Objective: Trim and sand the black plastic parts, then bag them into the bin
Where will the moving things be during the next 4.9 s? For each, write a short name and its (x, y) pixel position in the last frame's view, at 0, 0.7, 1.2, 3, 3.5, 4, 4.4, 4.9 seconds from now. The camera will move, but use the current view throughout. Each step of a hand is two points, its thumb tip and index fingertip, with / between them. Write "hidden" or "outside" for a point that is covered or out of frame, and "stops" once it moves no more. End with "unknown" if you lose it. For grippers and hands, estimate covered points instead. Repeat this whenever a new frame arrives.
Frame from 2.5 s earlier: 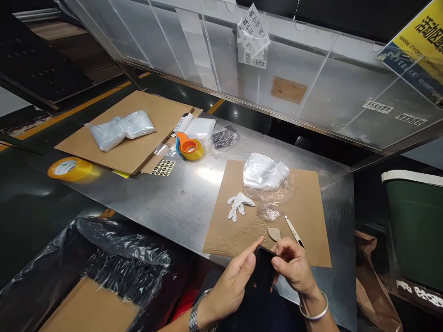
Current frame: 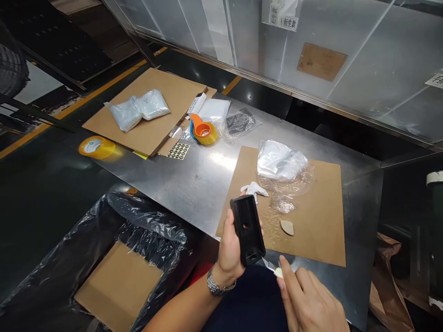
white utility knife: (278, 273) (279, 272) (279, 273) (274, 272) (284, 270) (266, 287) (260, 285) (261, 285)
right hand: (282, 283)/(281, 258) (284, 281)/(282, 260) (285, 284)/(281, 262) (281, 274)/(287, 288) (285, 260)/(277, 281) (269, 292)/(268, 314) (258, 284)/(255, 306) (257, 282)/(255, 306)

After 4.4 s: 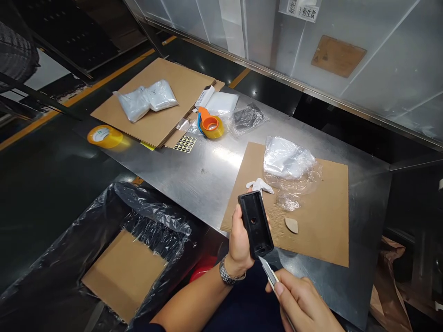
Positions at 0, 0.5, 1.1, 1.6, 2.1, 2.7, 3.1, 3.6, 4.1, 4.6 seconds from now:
black plastic housing: (256, 223) (255, 224) (251, 222) (247, 220) (240, 219) (235, 221) (237, 220) (245, 219) (250, 220) (251, 221)
white utility knife: (274, 280) (274, 281) (272, 277) (276, 273) (268, 263) (263, 265) (263, 264) (275, 260) (272, 273) (272, 272)
left hand: (240, 203)/(264, 210) (239, 203)/(259, 200) (235, 205)/(241, 191) (227, 207)/(242, 190) (219, 210)/(226, 189) (213, 215)/(219, 192) (218, 212)/(224, 192) (227, 205)/(253, 208) (232, 205)/(243, 191) (234, 205)/(245, 191)
right hand: (270, 279)/(265, 300) (268, 277)/(265, 300) (269, 272)/(262, 293) (278, 277)/(272, 291) (277, 272)/(270, 251) (274, 276)/(265, 256) (277, 277)/(266, 255) (276, 267)/(269, 272) (268, 273)/(271, 299) (268, 271)/(270, 296)

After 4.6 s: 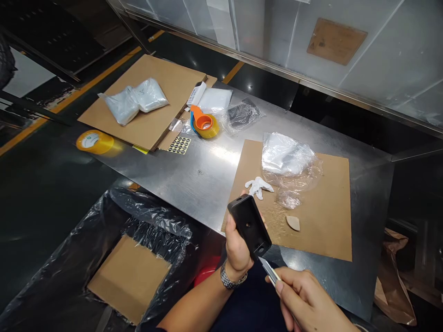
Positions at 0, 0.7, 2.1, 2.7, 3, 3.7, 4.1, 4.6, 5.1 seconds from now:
black plastic housing: (250, 226) (261, 227) (286, 265) (285, 266) (283, 263) (302, 263) (304, 266) (302, 262) (277, 229)
white utility knife: (275, 279) (306, 249) (304, 220) (307, 229) (301, 243) (318, 240) (325, 242) (325, 243) (314, 220)
left hand: (231, 210)/(242, 194) (250, 206)/(269, 217) (278, 229)/(294, 261) (278, 232)/(293, 262) unknown
right hand: (271, 279)/(273, 304) (296, 258)/(289, 253) (290, 226)/(289, 210) (291, 234)/(285, 231) (287, 252)/(287, 221) (311, 234)/(299, 225) (317, 234)/(304, 225) (313, 235)/(303, 224) (311, 217)/(308, 216)

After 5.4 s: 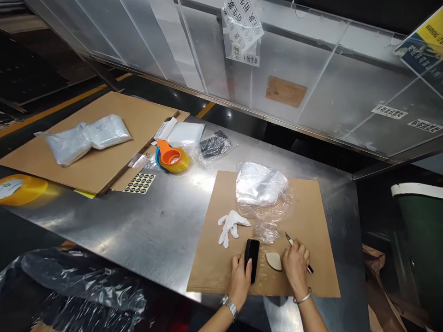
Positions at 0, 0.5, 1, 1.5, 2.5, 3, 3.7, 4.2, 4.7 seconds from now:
black plastic housing: (251, 260) (251, 258) (250, 265) (250, 265) (250, 265) (249, 265) (249, 295) (253, 282) (240, 282)
small clear plastic bag: hidden (272, 185) (265, 204) (253, 247) (244, 260) (223, 252) (240, 254) (231, 265) (229, 273)
left hand: (249, 261)/(248, 251) (246, 256)/(244, 244) (262, 213)/(263, 210) (247, 236)/(254, 234) (237, 258)/(238, 264) (214, 259)/(221, 246) (236, 260)/(233, 258) (244, 272)/(241, 266) (240, 293)/(245, 287)
right hand: (291, 245)/(290, 239) (260, 191)/(261, 187) (260, 222)/(256, 223) (269, 229)/(266, 229) (250, 257)/(253, 265) (249, 264)/(251, 256) (255, 298)/(254, 301) (260, 286)/(261, 284) (251, 282)/(250, 270)

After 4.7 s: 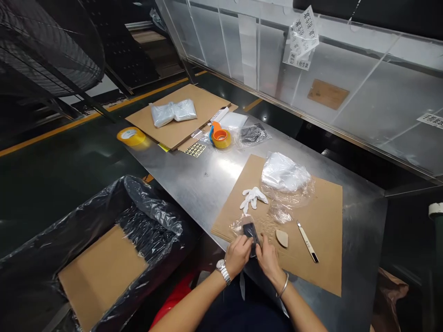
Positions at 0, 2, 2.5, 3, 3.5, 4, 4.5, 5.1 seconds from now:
black plastic housing: hidden hidden outside outside (267, 242) (255, 262) (253, 254) (247, 265)
beige sanding sponge wedge: (282, 238) (282, 238) (282, 238) (282, 238) (282, 236) (269, 253) (265, 251) (265, 233)

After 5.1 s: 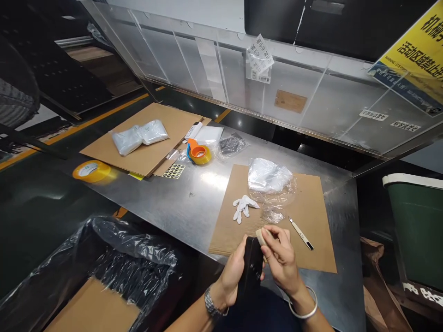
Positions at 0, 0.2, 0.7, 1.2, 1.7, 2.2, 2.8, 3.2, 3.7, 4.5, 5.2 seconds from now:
white utility knife: (301, 234) (301, 234) (301, 234) (301, 234) (301, 234) (301, 234) (301, 234) (301, 234) (297, 233) (266, 276) (265, 281)
black plastic housing: (251, 271) (251, 264) (246, 253) (247, 256) (248, 250) (257, 259) (255, 282) (254, 274) (240, 239) (234, 237) (231, 240)
beige sanding sponge wedge: (262, 237) (249, 255) (243, 285) (241, 285) (274, 239) stops
left hand: (250, 234)/(265, 250) (250, 234)/(259, 247) (242, 227)/(253, 244) (245, 231)/(253, 239) (255, 261)/(252, 243) (261, 271)/(259, 237) (252, 252)/(268, 265) (251, 245)/(267, 268) (231, 224)/(250, 221) (222, 223)/(242, 220) (219, 227)/(241, 232)
right hand: (265, 249)/(259, 232) (255, 259)/(248, 242) (245, 305)/(229, 286) (251, 302)/(240, 287) (273, 240)/(273, 233) (269, 249)/(269, 238) (273, 265)/(278, 257) (285, 238)/(279, 235) (295, 229)/(296, 229) (269, 277)/(264, 261) (266, 282)/(264, 266)

